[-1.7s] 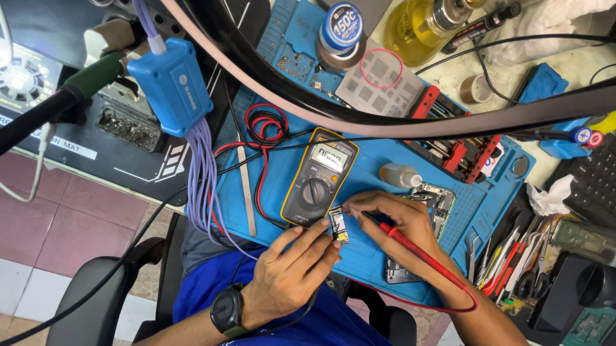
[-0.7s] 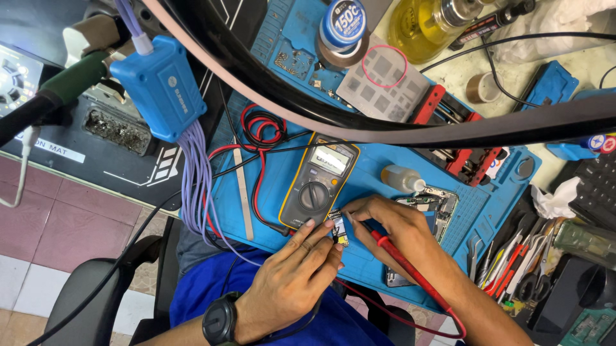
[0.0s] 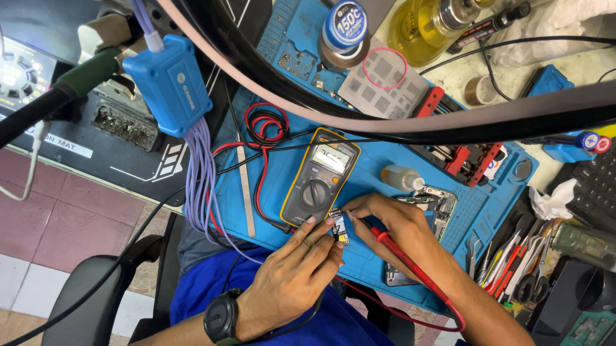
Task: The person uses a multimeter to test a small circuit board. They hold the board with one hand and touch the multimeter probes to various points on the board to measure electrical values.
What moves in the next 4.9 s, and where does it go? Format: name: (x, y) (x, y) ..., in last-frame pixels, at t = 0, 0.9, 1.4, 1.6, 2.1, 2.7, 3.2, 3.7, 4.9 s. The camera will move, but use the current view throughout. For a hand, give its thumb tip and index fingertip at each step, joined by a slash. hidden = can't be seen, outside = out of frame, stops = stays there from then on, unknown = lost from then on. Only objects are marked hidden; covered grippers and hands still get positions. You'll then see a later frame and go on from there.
red multimeter probe: (393, 247) (394, 246) (392, 245) (386, 248) (376, 232) (380, 209) (392, 209) (404, 229) (360, 284)
small circuit board: (338, 227) (339, 226) (339, 226) (340, 225) (340, 217) (340, 215) (339, 214) (341, 219) (343, 218)
left hand: (337, 259)/(338, 246) (336, 259)/(336, 248) (336, 259)/(336, 248) (333, 259)/(339, 243) (336, 260)/(343, 235) (333, 258)/(343, 233) (335, 253)/(344, 232) (338, 254)/(342, 235) (338, 238)/(337, 224)
right hand: (351, 220)/(357, 215) (352, 220)/(356, 214) (351, 219)/(357, 213) (352, 222)/(355, 213) (350, 216)/(350, 205) (349, 201)/(350, 194) (350, 198)/(351, 191) (361, 200)/(361, 193) (350, 237)/(355, 229)

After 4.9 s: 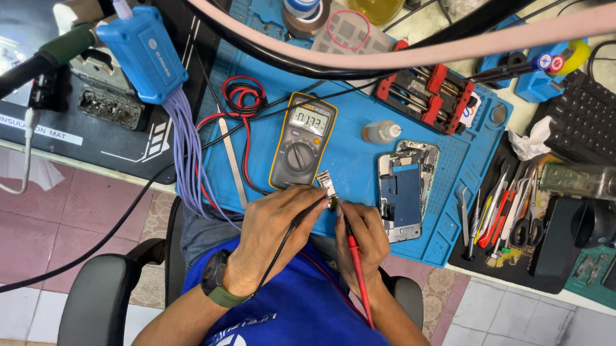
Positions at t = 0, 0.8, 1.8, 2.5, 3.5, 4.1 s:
red multimeter probe: (354, 252) (376, 250) (365, 259) (366, 258) (335, 210) (339, 211)
black multimeter probe: (306, 212) (304, 211) (304, 251) (309, 249) (250, 241) (287, 223)
left hand: (324, 205)/(322, 192) (324, 203)/(325, 190) (308, 233)/(322, 207) (325, 216)/(323, 209) (279, 205)/(276, 186) (313, 220)/(301, 205)
right hand: (340, 209)/(343, 200) (352, 209)/(353, 204) (344, 215)/(350, 206) (345, 214)/(348, 202) (302, 171)/(303, 158) (307, 175)/(308, 160)

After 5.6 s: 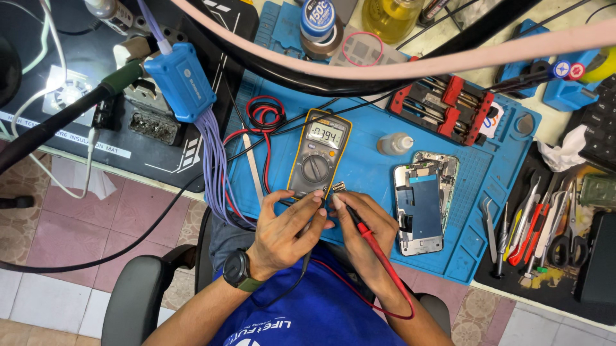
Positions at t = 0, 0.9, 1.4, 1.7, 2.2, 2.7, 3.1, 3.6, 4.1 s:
red multimeter probe: (369, 236) (378, 226) (374, 227) (373, 227) (363, 235) (359, 239) (360, 237) (401, 305) (385, 289)
black multimeter probe: (313, 229) (316, 248) (315, 248) (315, 249) (316, 251) (316, 251) (316, 253) (309, 253) (290, 284)
small circuit board: (338, 191) hidden hidden hidden hidden hidden hidden (343, 204) (343, 204)
left hand: (333, 221)/(321, 213) (334, 220)/(325, 214) (334, 219)/(325, 213) (335, 219)/(323, 214) (333, 218)/(324, 217) (333, 218)/(324, 214) (333, 218)/(324, 215) (329, 221)/(324, 211) (317, 262)/(313, 258)
right hand: (335, 202)/(336, 192) (342, 193)/(340, 185) (339, 193)/(339, 186) (338, 194)/(337, 186) (336, 199)/(336, 188) (337, 203)/(333, 188) (340, 201)/(338, 187) (382, 249)/(387, 247) (367, 237)/(370, 231)

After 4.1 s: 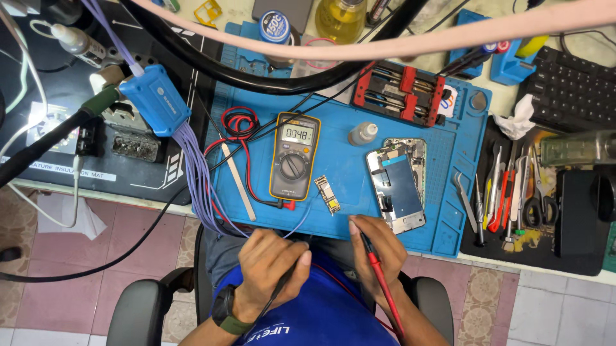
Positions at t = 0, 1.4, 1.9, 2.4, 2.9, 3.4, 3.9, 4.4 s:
red multimeter probe: (376, 268) (370, 246) (386, 282) (383, 279) (381, 273) (377, 274) (374, 274) (378, 277)
black multimeter probe: (286, 277) (331, 214) (361, 239) (360, 236) (358, 234) (354, 234) stops
left hand: (308, 253)/(304, 249) (327, 227)/(335, 211) (303, 190)/(292, 176) (292, 172)/(288, 157) (294, 169)/(284, 172) (305, 180)/(304, 152) (309, 180)/(304, 149) (334, 240)/(340, 221)
right hand: (352, 223)/(354, 217) (351, 215)/(352, 200) (375, 247)/(372, 221) (372, 241)/(379, 217) (368, 236)/(372, 215) (364, 237)/(365, 215) (358, 236)/(360, 215) (364, 236)/(366, 215)

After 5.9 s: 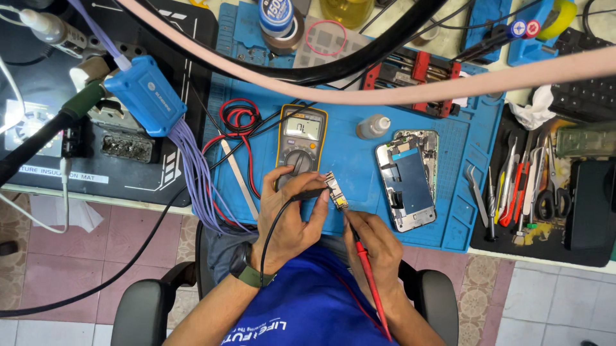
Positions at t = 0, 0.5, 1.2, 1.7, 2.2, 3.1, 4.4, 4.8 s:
red multimeter probe: (363, 255) (360, 255) (362, 249) (362, 242) (361, 241) (375, 277) (407, 284) (386, 234)
black multimeter probe: (306, 195) (308, 194) (308, 191) (306, 190) (308, 188) (308, 193) (217, 166) (300, 220)
left hand: (326, 195)/(320, 179) (328, 194)/(315, 178) (327, 191)/(317, 168) (325, 190)/(317, 170) (326, 190)/(317, 168) (326, 193)/(317, 173) (251, 160)/(261, 156) (332, 203)/(323, 188)
right hand: (347, 220)/(348, 209) (345, 222)/(346, 209) (345, 219)/(346, 207) (343, 215)/(344, 203) (342, 215)/(342, 202) (344, 240)/(349, 220) (420, 295)/(416, 220) (328, 211)/(329, 188)

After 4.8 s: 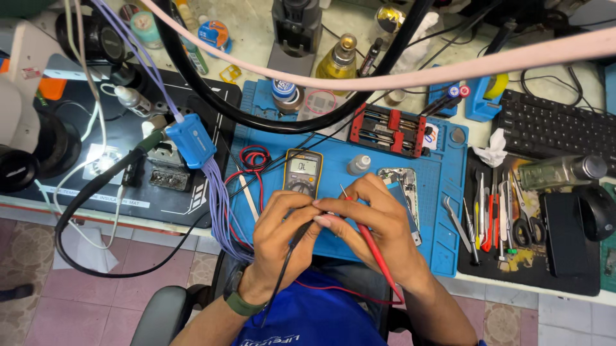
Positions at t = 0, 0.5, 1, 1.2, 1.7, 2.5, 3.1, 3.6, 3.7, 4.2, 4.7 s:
red multimeter probe: (369, 239) (385, 201) (384, 203) (381, 203) (382, 197) (325, 180) (322, 208) (320, 234) (319, 229) (265, 220) (302, 210)
black multimeter probe: (301, 231) (262, 188) (260, 189) (261, 191) (263, 193) (224, 245) (309, 207) (356, 229) (367, 234) (430, 265) (399, 251)
left hand: (327, 217)/(319, 205) (258, 187)/(273, 176) (258, 189)/(272, 176) (259, 192)/(272, 179) (264, 193)/(275, 180) (248, 226)/(232, 216) (312, 235)/(317, 225) (324, 297)/(337, 279) (314, 305)/(327, 289) (243, 220)/(248, 200) (310, 213)/(306, 199)
right hand: (323, 223)/(323, 203) (359, 172)/(353, 171) (356, 174)/(350, 175) (354, 175)/(348, 175) (356, 170)/(348, 173) (299, 157)/(293, 142) (299, 209)/(301, 192) (303, 209)/(293, 186) (311, 224)/(317, 178) (473, 284)/(416, 222) (500, 273)/(421, 229)

